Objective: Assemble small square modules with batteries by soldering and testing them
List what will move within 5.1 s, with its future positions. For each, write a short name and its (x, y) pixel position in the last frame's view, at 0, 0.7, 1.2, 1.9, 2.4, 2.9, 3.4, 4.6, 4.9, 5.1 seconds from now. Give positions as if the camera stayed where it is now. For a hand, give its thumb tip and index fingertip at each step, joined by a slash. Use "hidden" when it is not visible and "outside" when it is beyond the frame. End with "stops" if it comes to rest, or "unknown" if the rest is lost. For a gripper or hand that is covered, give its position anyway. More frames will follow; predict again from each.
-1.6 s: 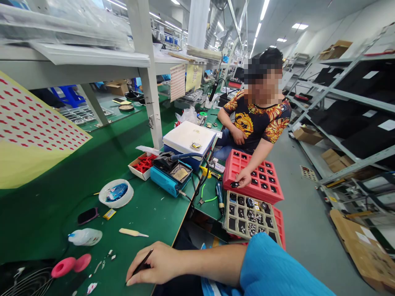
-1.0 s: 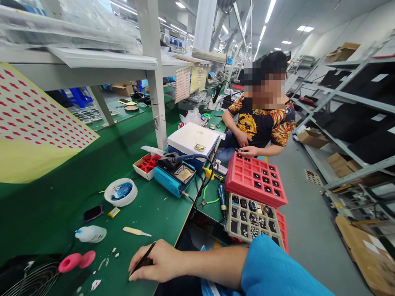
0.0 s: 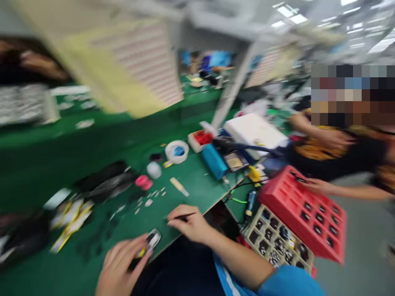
small square module with wired yellow battery: (152, 239) (145, 249) (148, 246) (149, 244) (149, 244) (154, 242) (153, 241) (144, 249) stops
black tweezers: (181, 217) (177, 257) (178, 254) (178, 249) (179, 246) (177, 227) (179, 221) (150, 220) (173, 206) (168, 211)
left hand: (151, 255)/(152, 244) (154, 255)/(151, 248) (155, 254)/(152, 246) (155, 255)/(151, 247) (155, 254)/(151, 247) (154, 255)/(152, 245) (154, 254)/(154, 243) (108, 262)/(114, 261) (134, 262)/(137, 253) (145, 259)/(148, 250)
right hand: (166, 225)/(167, 224) (161, 258)/(152, 263) (162, 256)/(152, 260) (162, 254)/(153, 255) (162, 250)/(153, 254) (162, 234)/(158, 236) (163, 228)/(164, 228) (131, 235)/(133, 237) (163, 218)/(172, 221) (164, 222)/(174, 218)

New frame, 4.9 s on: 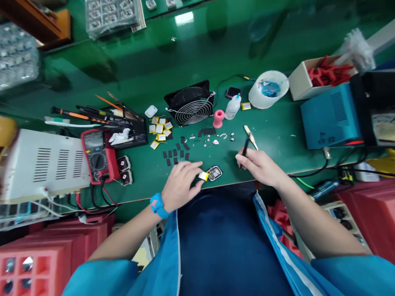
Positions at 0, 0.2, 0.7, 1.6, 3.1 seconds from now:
small square module with wired yellow battery: (214, 173) (214, 173) (205, 176) (207, 177) (208, 179)
black tweezers: (244, 150) (234, 152) (237, 158) (230, 152) (235, 189)
left hand: (199, 178)/(202, 173) (208, 180)/(211, 175) (191, 180)/(195, 179) (205, 182)/(202, 182) (207, 185)/(207, 185)
right hand: (233, 157)/(237, 164) (230, 161)/(238, 162) (202, 183)/(204, 182) (234, 157)/(239, 161) (216, 187)/(212, 188)

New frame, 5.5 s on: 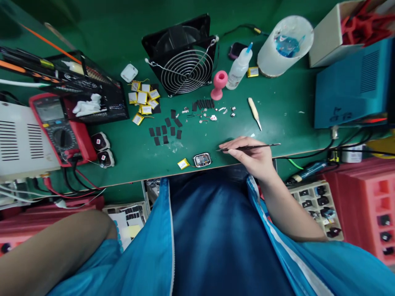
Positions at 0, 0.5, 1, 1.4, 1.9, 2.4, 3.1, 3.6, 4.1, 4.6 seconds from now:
small square module with wired yellow battery: (202, 160) (202, 160) (203, 160) (204, 161) (216, 180) (216, 178) (200, 158) (199, 158) (198, 158) (197, 161)
black tweezers: (248, 147) (250, 147) (237, 136) (247, 140) stops
right hand: (228, 152)/(229, 152) (230, 151)/(230, 151) (231, 147)/(237, 158) (221, 163)/(216, 152) (222, 173)/(218, 171) (223, 179)/(219, 173) (204, 166)/(201, 161) (204, 165)/(201, 164) stops

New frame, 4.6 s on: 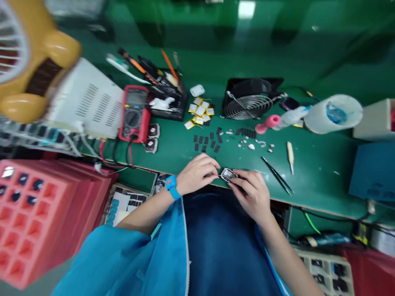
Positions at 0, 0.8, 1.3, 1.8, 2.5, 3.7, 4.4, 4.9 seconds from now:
red multimeter probe: hidden hidden hidden hidden hidden hidden (161, 162) (196, 172)
left hand: (218, 174)/(216, 177) (162, 168)/(165, 168) unknown
right hand: (230, 182)/(229, 181) (228, 188)/(228, 185) (229, 193)/(227, 188) (231, 192)/(226, 187) (213, 213)/(210, 214) (215, 272)/(204, 279) (270, 182)/(255, 182) (264, 180)/(252, 174)

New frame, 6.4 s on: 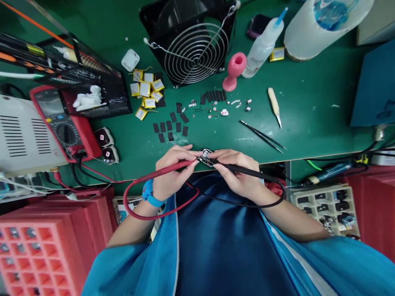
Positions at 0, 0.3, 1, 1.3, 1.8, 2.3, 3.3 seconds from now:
red multimeter probe: (170, 169) (173, 170) (173, 175) (173, 175) (173, 175) (178, 175) (173, 175)
left hand: (198, 161)/(194, 162) (199, 162)/(196, 164) (199, 163)/(197, 164) (199, 163)/(196, 165) (198, 163)/(195, 166) (197, 169)/(194, 170) (196, 165)/(196, 165)
right hand: (215, 166)/(219, 169) (215, 166)/(218, 169) (215, 166)/(217, 169) (214, 167)/(216, 169) (214, 166)/(216, 169) (216, 172)/(215, 171) (211, 167)/(211, 170)

